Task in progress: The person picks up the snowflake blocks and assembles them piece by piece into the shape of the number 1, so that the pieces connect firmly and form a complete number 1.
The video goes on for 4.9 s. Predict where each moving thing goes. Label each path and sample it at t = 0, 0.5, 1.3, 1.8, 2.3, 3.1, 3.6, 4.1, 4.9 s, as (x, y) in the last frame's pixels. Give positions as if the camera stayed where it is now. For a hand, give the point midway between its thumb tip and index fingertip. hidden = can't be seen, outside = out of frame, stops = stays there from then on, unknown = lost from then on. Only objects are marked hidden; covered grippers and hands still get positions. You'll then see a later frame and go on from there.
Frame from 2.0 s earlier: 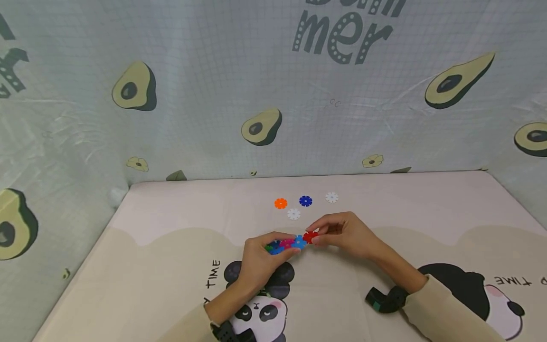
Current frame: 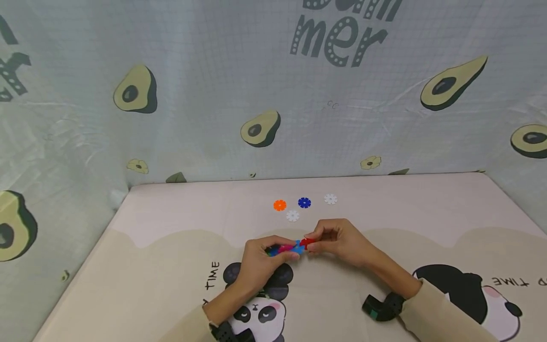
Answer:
right hand: (306, 246) (305, 242) (303, 239) (303, 241) (313, 230) (330, 198) (328, 197) (328, 198) (323, 209)

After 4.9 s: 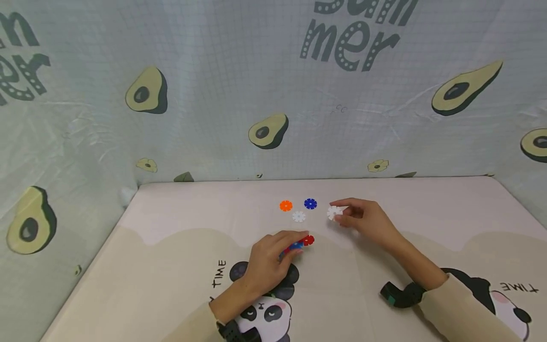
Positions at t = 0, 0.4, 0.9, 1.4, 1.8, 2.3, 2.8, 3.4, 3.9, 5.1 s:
multicolored snowflake block chain: (293, 247) (294, 247) (297, 250) (299, 253) (302, 257) stops
red snowflake block: (309, 240) (308, 240) (309, 245) (311, 250) (313, 252) (313, 254) stops
white snowflake block: (334, 213) (330, 228) (326, 239) (324, 246) (324, 251) (324, 253) stops
left hand: (302, 243) (302, 242) (304, 247) (306, 250) (308, 255) stops
right hand: (329, 213) (324, 226) (321, 237) (319, 244) (318, 249) (318, 253) (319, 255) stops

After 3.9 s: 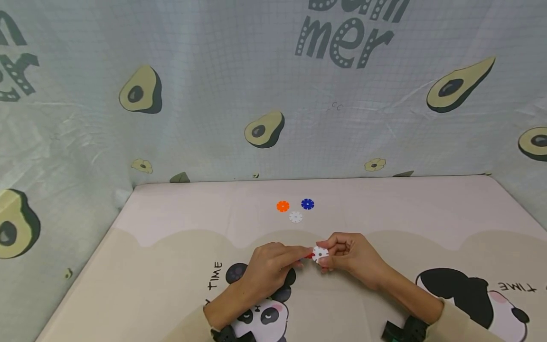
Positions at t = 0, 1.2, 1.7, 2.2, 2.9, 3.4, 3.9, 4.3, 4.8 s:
multicolored snowflake block chain: (302, 258) (301, 259) (302, 259) (302, 258) (298, 253) (298, 254) (293, 251) (287, 252) (286, 256)
red snowflake block: (310, 256) (311, 256) (311, 256) (311, 254) (308, 249) (307, 251) (303, 248) (299, 249) (298, 252)
white snowflake block: (320, 254) (319, 255) (320, 255) (320, 253) (317, 249) (317, 251) (314, 248) (310, 249) (308, 253)
right hand: (316, 259) (316, 258) (315, 259) (316, 258) (314, 245) (315, 248) (312, 245) (310, 244) (308, 247)

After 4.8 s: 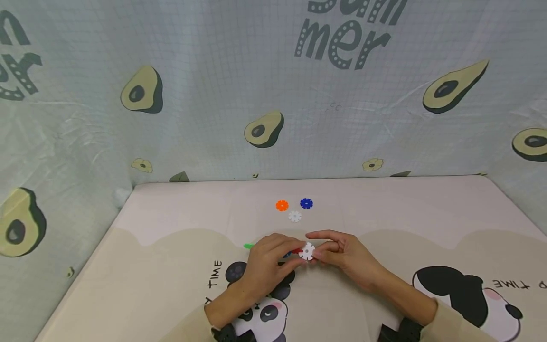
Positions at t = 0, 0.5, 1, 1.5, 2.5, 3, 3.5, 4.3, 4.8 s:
white snowflake block: (295, 216) (295, 216) (295, 216) (293, 215) (295, 215) (306, 221) (314, 233) (318, 245) (318, 247)
right hand: (307, 245) (310, 235) (300, 215) (291, 213) (292, 214) (303, 221) (311, 234) (316, 247) (315, 249)

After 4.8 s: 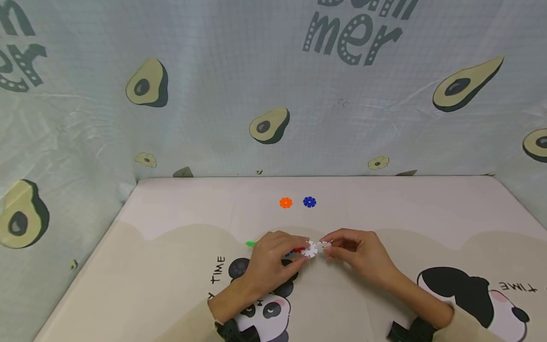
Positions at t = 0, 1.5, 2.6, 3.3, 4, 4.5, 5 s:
multicolored snowflake block chain: (287, 252) (288, 253) (258, 244) (255, 245) stops
right hand: (320, 247) (319, 251) (318, 251) (325, 223) (310, 202) (304, 202) (305, 201)

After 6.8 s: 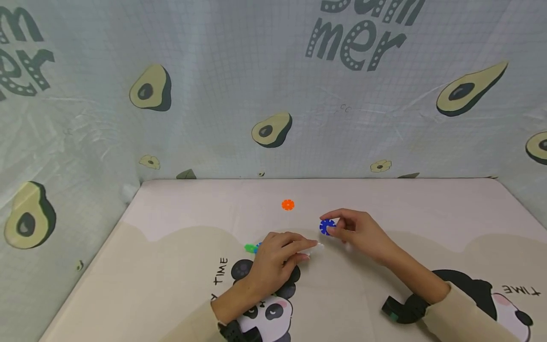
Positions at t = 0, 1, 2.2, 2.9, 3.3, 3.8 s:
dark blue snowflake block: (327, 226) (330, 248) stops
right hand: (321, 226) (323, 247) stops

